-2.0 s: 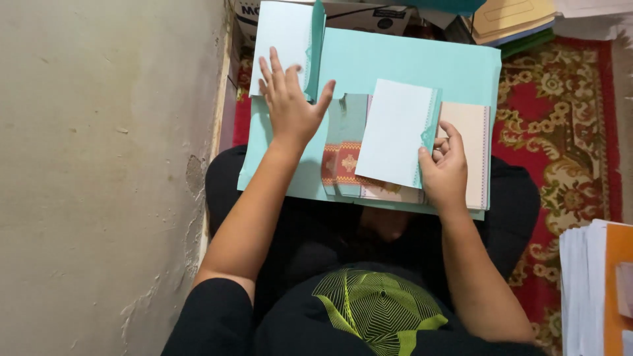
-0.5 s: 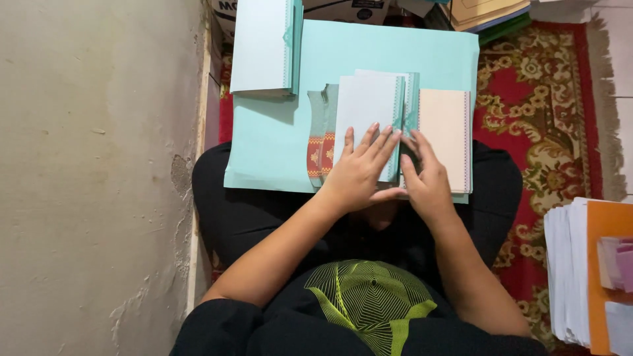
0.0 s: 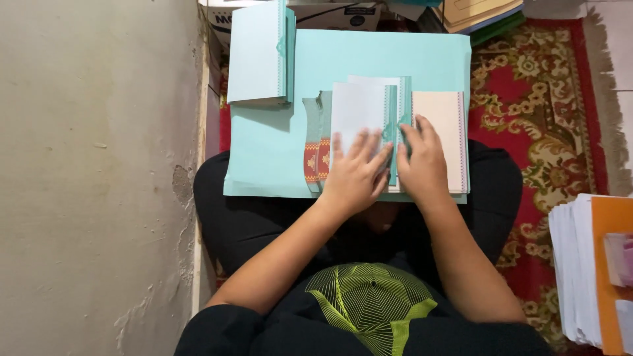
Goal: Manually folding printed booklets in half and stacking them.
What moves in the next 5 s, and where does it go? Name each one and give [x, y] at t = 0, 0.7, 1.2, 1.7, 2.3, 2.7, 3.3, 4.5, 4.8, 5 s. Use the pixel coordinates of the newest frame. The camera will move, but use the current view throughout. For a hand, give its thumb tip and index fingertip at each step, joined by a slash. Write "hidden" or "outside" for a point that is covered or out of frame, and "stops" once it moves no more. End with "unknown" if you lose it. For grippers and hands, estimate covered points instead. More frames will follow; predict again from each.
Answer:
stack of folded teal booklets: [260, 54] [260, 54] [260, 54] [242, 30] [365, 119] [393, 128] [389, 131] [395, 115] [392, 112] [398, 109]
folded pale blue booklet with teal edge: [390, 119] [381, 104] hidden hidden hidden hidden hidden hidden hidden hidden
folded pale blue booklet with teal edge: [363, 132] [365, 116] [261, 49] [246, 34] hidden hidden hidden hidden hidden hidden
left hand: [387, 172]/[391, 144] [360, 131]/[309, 92] [245, 44]/[224, 27] [228, 52]/[215, 21] [349, 129]/[332, 80] [356, 130]/[352, 117] [342, 139]/[348, 119] [354, 125]/[353, 105] [353, 126]/[353, 117] [347, 129]/[347, 123]
right hand: [402, 146]/[402, 125] [399, 127]/[398, 102] [285, 59]/[294, 40] [274, 53]/[285, 24] [409, 132]/[405, 116] [422, 140]/[428, 129] [368, 126]/[357, 118] [404, 129]/[404, 123] [383, 131]/[384, 141] [385, 128]/[391, 133]

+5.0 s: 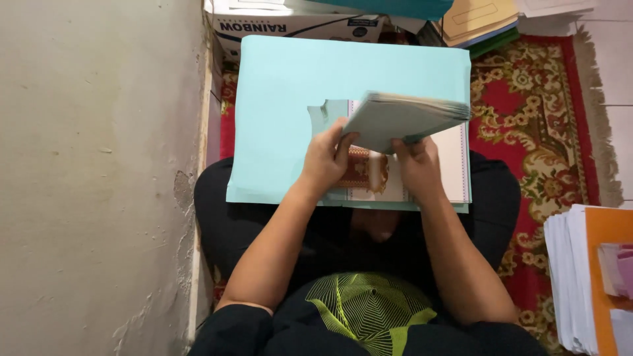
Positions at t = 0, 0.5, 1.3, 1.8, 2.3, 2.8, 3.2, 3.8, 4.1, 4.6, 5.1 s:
stack of folded teal booklets: [405, 119] [380, 140] [385, 118] [270, 58] [265, 55] stops
left hand: [355, 137]/[355, 131] [339, 149]/[339, 143] [344, 145]/[350, 135] [248, 78]/[236, 66] [242, 75]/[232, 57] [353, 120]/[353, 90] [372, 148]/[372, 119] [375, 154]/[374, 126] [376, 155]/[373, 130] [375, 154]/[371, 134] [375, 150]/[369, 128]
right hand: [391, 137]/[397, 142] [389, 137]/[379, 132] [393, 139]/[388, 143] [362, 137]/[359, 133] [362, 136]/[361, 132] [370, 137]/[366, 130] [393, 130]/[375, 125] [390, 136]/[372, 134] [389, 139]/[371, 137] [385, 139]/[371, 140] [382, 139]/[373, 138]

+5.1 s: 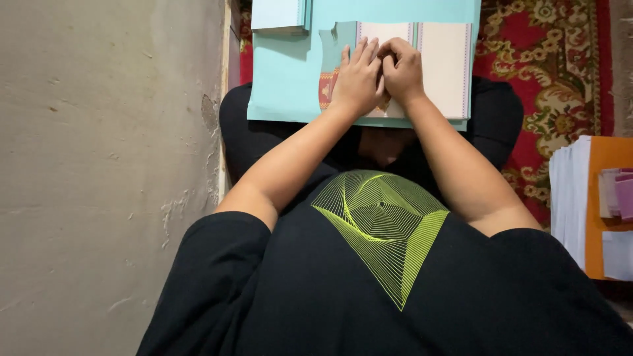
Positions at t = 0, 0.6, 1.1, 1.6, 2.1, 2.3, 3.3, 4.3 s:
printed teal and cream booklet with red band: [401, 69] [401, 69] [401, 69] [401, 69] [401, 69] [401, 69] [402, 63] [377, 69]
left hand: [383, 75]/[379, 54] [381, 71]/[379, 49] [380, 83]/[378, 61] [374, 77]/[377, 56] [404, 89]/[415, 61] [411, 93]/[418, 60] [406, 89]/[413, 60] [395, 75]/[398, 45]
right hand: [390, 57]/[381, 56] [388, 53]/[380, 53] [387, 65]/[382, 60] [379, 64]/[372, 52] [434, 102]/[479, 78] [432, 104]/[474, 82] [472, 79]/[434, 62] [413, 77]/[404, 52]

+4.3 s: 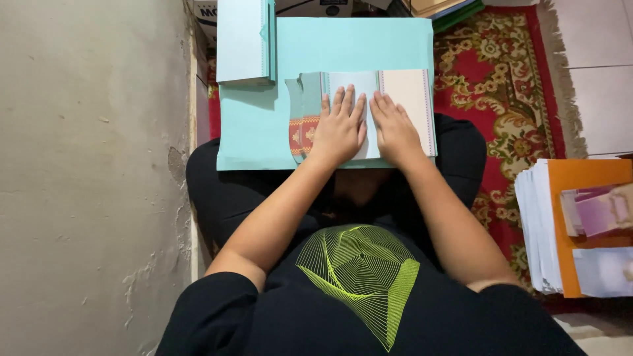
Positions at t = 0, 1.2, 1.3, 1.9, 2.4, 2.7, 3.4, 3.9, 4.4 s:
printed teal and cream booklet with red band: [346, 116] [345, 120] [345, 120] [345, 117] [346, 122] [339, 123] [342, 98] [332, 116] [333, 117]
left hand: [364, 124]/[364, 96] [362, 117]/[348, 87] [362, 118]/[349, 88] [363, 116]/[348, 86] [372, 123]/[382, 111] [357, 146]/[370, 110] [328, 93]/[314, 57] [341, 108]/[338, 75] [355, 110]/[350, 83]
right hand: [381, 124]/[370, 100] [378, 139]/[373, 113] [382, 150]/[375, 122] [378, 109]/[375, 80] [404, 126]/[419, 105] [423, 122]/[426, 105] [378, 134]/[378, 111] [360, 144]/[357, 120] [375, 153]/[361, 125]

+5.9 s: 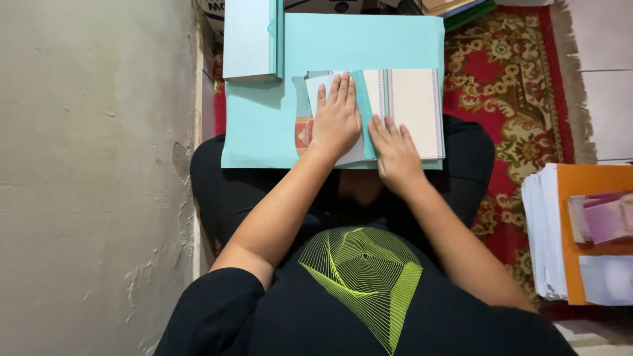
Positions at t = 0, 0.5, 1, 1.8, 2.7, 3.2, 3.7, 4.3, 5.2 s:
left hand: [355, 109]/[353, 81] [348, 107]/[351, 86] [360, 114]/[374, 106] [357, 112]/[375, 94] [351, 112]/[354, 85] [363, 107]/[357, 82] [355, 102]/[340, 76] [354, 102]/[340, 75] [363, 90]/[357, 64]
right hand: [384, 153]/[368, 123] [374, 147]/[378, 116] [391, 138]/[381, 117] [394, 127]/[385, 105] [366, 157]/[366, 131] [376, 143]/[376, 124] [371, 138]/[363, 112] [375, 148]/[368, 120] [377, 145]/[371, 118]

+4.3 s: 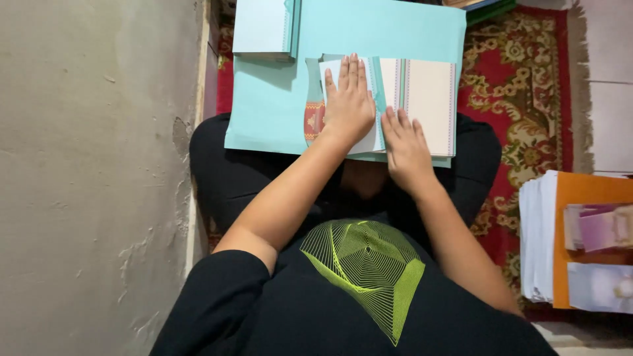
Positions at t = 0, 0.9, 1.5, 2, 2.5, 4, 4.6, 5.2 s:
printed teal and cream booklet with red band: [353, 105] [356, 107] [359, 116] outside [272, 11] outside stops
printed teal and cream booklet with red band: [396, 106] [396, 106] [396, 106] [396, 106] [396, 106] [396, 106] [382, 90] [387, 84]
left hand: [369, 93]/[357, 63] [380, 81]/[376, 52] [360, 162]/[374, 134] [256, 29]/[280, 3] [292, 55]/[283, 27] [397, 133]/[400, 97] [395, 98]/[396, 104] [389, 97]/[399, 99]
right hand: [388, 144]/[384, 114] [391, 142]/[387, 112] [397, 114]/[388, 85] [395, 115]/[385, 90] [390, 118]/[384, 92] [440, 127]/[452, 118] [407, 125]/[402, 107] [454, 109]/[448, 90]

